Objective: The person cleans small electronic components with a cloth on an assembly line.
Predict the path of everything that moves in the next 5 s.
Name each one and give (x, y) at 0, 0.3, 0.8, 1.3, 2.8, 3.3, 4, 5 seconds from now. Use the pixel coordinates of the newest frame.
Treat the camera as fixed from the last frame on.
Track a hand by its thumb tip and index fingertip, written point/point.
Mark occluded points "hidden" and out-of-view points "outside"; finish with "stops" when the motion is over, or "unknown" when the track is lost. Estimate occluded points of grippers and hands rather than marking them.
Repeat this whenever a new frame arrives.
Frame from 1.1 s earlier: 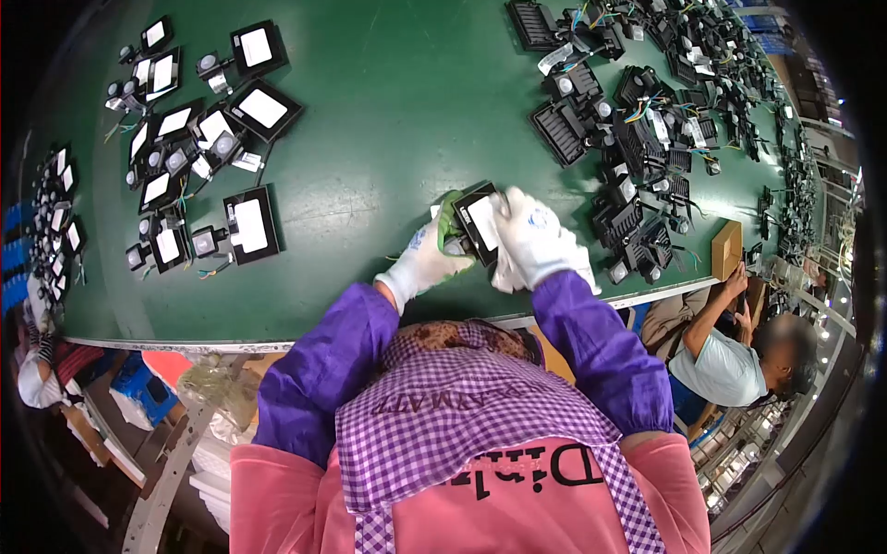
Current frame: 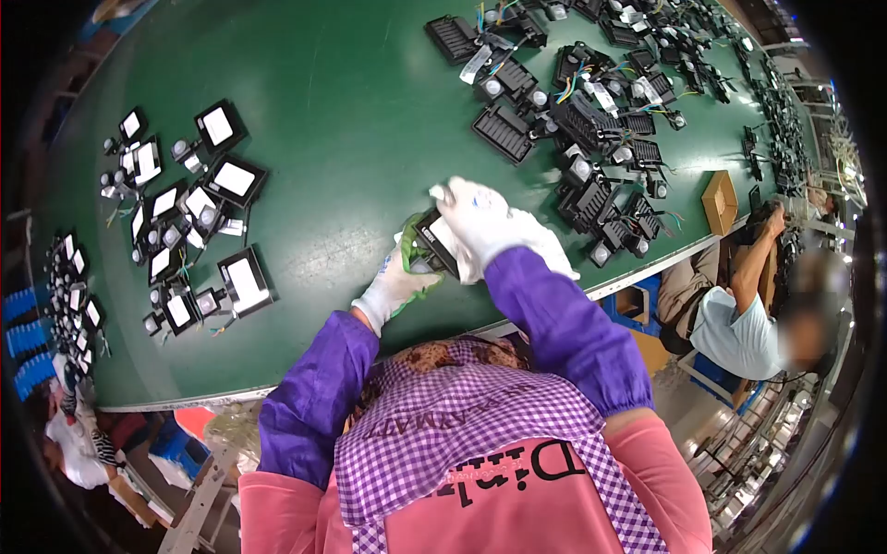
black LED floodlight with sensor: (443, 242) (368, 228) (298, 195) stops
black LED floodlight with sensor: (502, 133) (502, 133) (502, 133) (494, 163) (477, 248) (422, 239) (457, 244) (457, 247)
white cleaning cloth: (516, 241) (527, 250) (546, 291) (548, 289) (550, 282) (533, 294) (537, 271) (518, 289)
left hand: (439, 279)/(423, 223) (349, 266)/(332, 204) (532, 107)/(542, 83) (478, 160)/(478, 136) (506, 282)/(497, 242) (397, 251)/(365, 238) (451, 278)/(432, 239) (455, 288)/(442, 244)
right hand: (446, 220)/(450, 198) (491, 210)/(501, 207) (502, 259)/(515, 250) (502, 261)/(515, 253) (537, 244)/(545, 236) (503, 267)/(511, 251) (490, 259)/(495, 242) (488, 245)/(494, 241)

